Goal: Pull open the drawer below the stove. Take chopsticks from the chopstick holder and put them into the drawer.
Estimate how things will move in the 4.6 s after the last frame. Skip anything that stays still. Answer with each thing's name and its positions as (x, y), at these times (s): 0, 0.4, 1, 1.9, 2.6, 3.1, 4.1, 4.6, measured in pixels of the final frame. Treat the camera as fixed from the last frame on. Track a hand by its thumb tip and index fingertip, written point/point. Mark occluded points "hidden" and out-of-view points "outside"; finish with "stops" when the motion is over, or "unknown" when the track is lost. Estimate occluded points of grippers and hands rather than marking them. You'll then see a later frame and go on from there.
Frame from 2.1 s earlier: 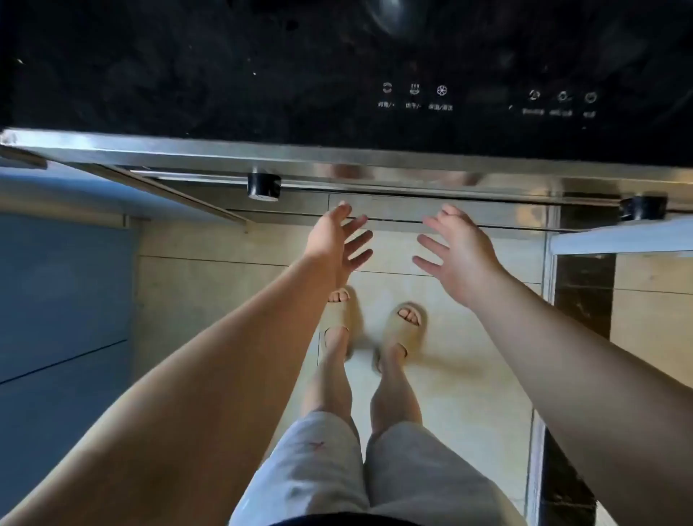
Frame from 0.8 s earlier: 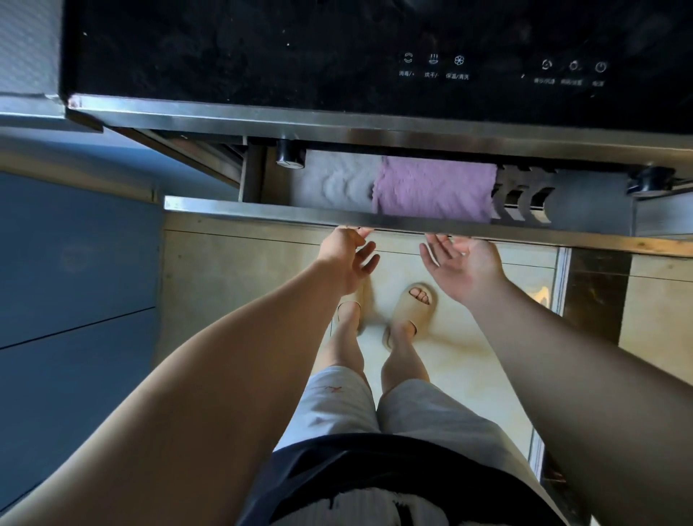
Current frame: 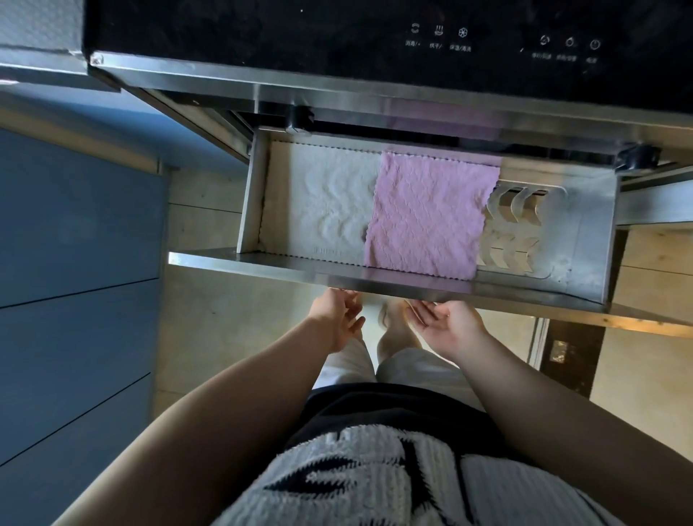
left hand: (351, 308)/(357, 296) (365, 308)/(372, 315) (263, 303)/(213, 263) outside outside outside outside outside
right hand: (431, 318)/(423, 300) (426, 278)/(412, 280) (304, 275)/(267, 216) outside outside outside outside outside

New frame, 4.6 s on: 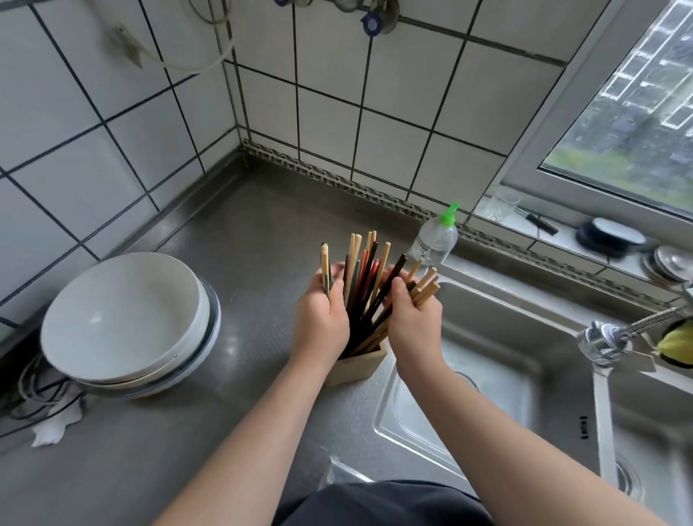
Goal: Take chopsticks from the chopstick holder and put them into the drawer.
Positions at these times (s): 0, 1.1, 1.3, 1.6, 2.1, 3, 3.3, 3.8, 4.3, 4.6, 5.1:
bunch of dark green and wooden chopsticks: (328, 291) (442, 230) (611, 342) outside outside hidden hidden outside outside outside outside
thick bunch of mostly wooden chopsticks: (398, 309) outside outside outside hidden hidden hidden outside outside outside outside
left hand: (337, 277)/(347, 270) (558, 235)/(568, 204) outside outside unknown
right hand: (397, 280)/(383, 271) outside outside unknown

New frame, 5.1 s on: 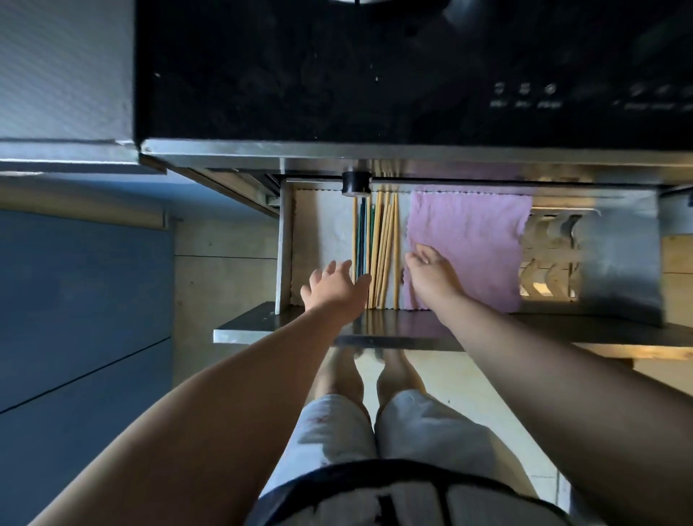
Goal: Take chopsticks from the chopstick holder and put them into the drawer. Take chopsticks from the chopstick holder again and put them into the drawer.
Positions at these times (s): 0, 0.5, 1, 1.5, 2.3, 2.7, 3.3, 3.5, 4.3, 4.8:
left hand: (367, 270)/(349, 256) (350, 290)/(327, 244) (266, 409)/(207, 338) outside outside outside outside outside outside outside
right hand: (410, 249)/(419, 239) (417, 285)/(424, 222) (347, 358)/(311, 271) outside outside outside outside outside outside outside

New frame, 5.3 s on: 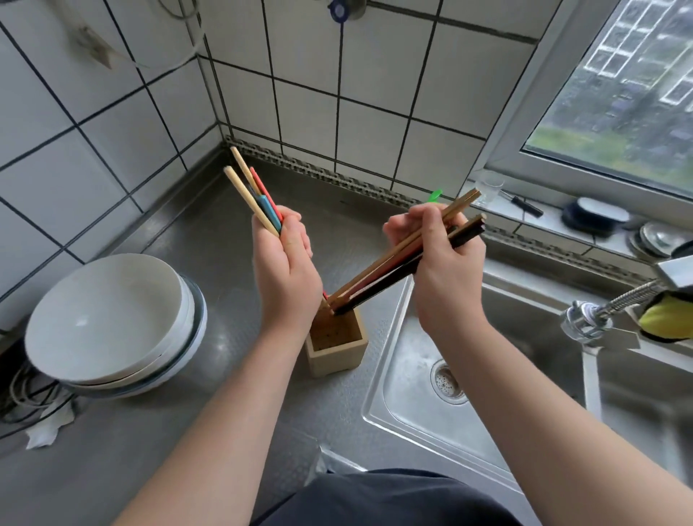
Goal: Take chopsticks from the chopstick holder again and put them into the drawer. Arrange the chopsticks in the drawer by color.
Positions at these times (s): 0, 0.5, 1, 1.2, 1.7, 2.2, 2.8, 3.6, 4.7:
bunch of wooden, red and teal chopsticks: (275, 222) (381, 220) outside outside hidden hidden hidden outside hidden
bunch of black, red and wooden chopsticks: (407, 258) (592, 304) outside hidden hidden hidden hidden outside outside
left hand: (291, 215)/(298, 210) (398, 214)/(411, 215) outside outside unknown
right hand: (428, 210)/(412, 214) (676, 246)/(650, 252) outside unknown

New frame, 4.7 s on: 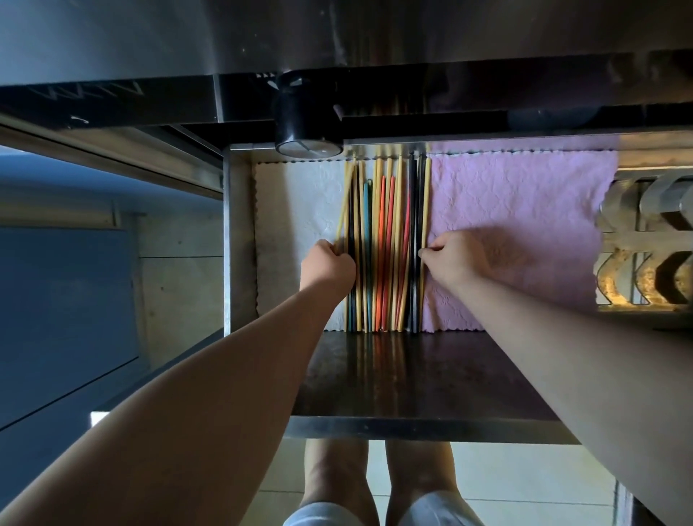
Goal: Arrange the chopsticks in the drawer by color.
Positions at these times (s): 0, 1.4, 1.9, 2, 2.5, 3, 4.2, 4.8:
bunch of light wooden chopsticks: (423, 245) (419, 239) (418, 239) (414, 239) (414, 233) (425, 239) (410, 238) (412, 238)
left hand: (334, 262)/(342, 258) (357, 248)/(349, 248) (356, 257)/(353, 263) (355, 255)/(351, 265) (347, 249)/(351, 254) (363, 244)/(366, 246) (341, 247)/(341, 253) (349, 250)/(348, 256)
right hand: (424, 249)/(430, 261) (404, 240)/(400, 234) (407, 238)/(403, 235) (400, 237)/(401, 237) (400, 235)/(403, 243) (405, 228)/(409, 243) (389, 231)/(405, 238) (397, 233)/(403, 240)

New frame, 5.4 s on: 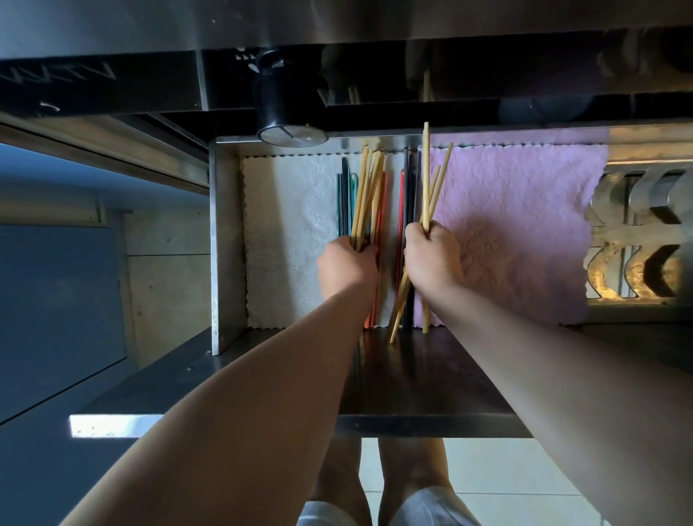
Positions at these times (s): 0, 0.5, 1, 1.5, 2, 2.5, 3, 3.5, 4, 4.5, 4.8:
bunch of light wooden chopsticks: (361, 239) (346, 242) (316, 245) (326, 248) (351, 243) (366, 239) (367, 239) (335, 241) (318, 246) stops
bunch of light wooden chopsticks: (424, 232) (418, 237) (391, 238) (389, 238) (421, 240) (419, 240) (420, 241) (402, 240) (406, 240) (391, 235) (395, 232)
left hand: (370, 245)/(367, 252) (353, 241)/(351, 249) (319, 247)/(324, 253) (335, 247)/(339, 256) (358, 247)/(360, 253) (370, 251)/(370, 255) (374, 252)/(372, 258) (340, 242)/(341, 256) (323, 243)/(327, 257) (321, 247)/(326, 260) (324, 249)/(328, 260)
right hand: (413, 228)/(410, 247) (391, 218)/(392, 237) (374, 234)/(383, 235) (370, 230)/(381, 234) (411, 230)/(409, 242) (401, 227)/(403, 242) (402, 232)/(400, 241) (389, 234)/(398, 240) (394, 237)/(402, 241) (384, 233)/(394, 236) (383, 230)/(393, 236)

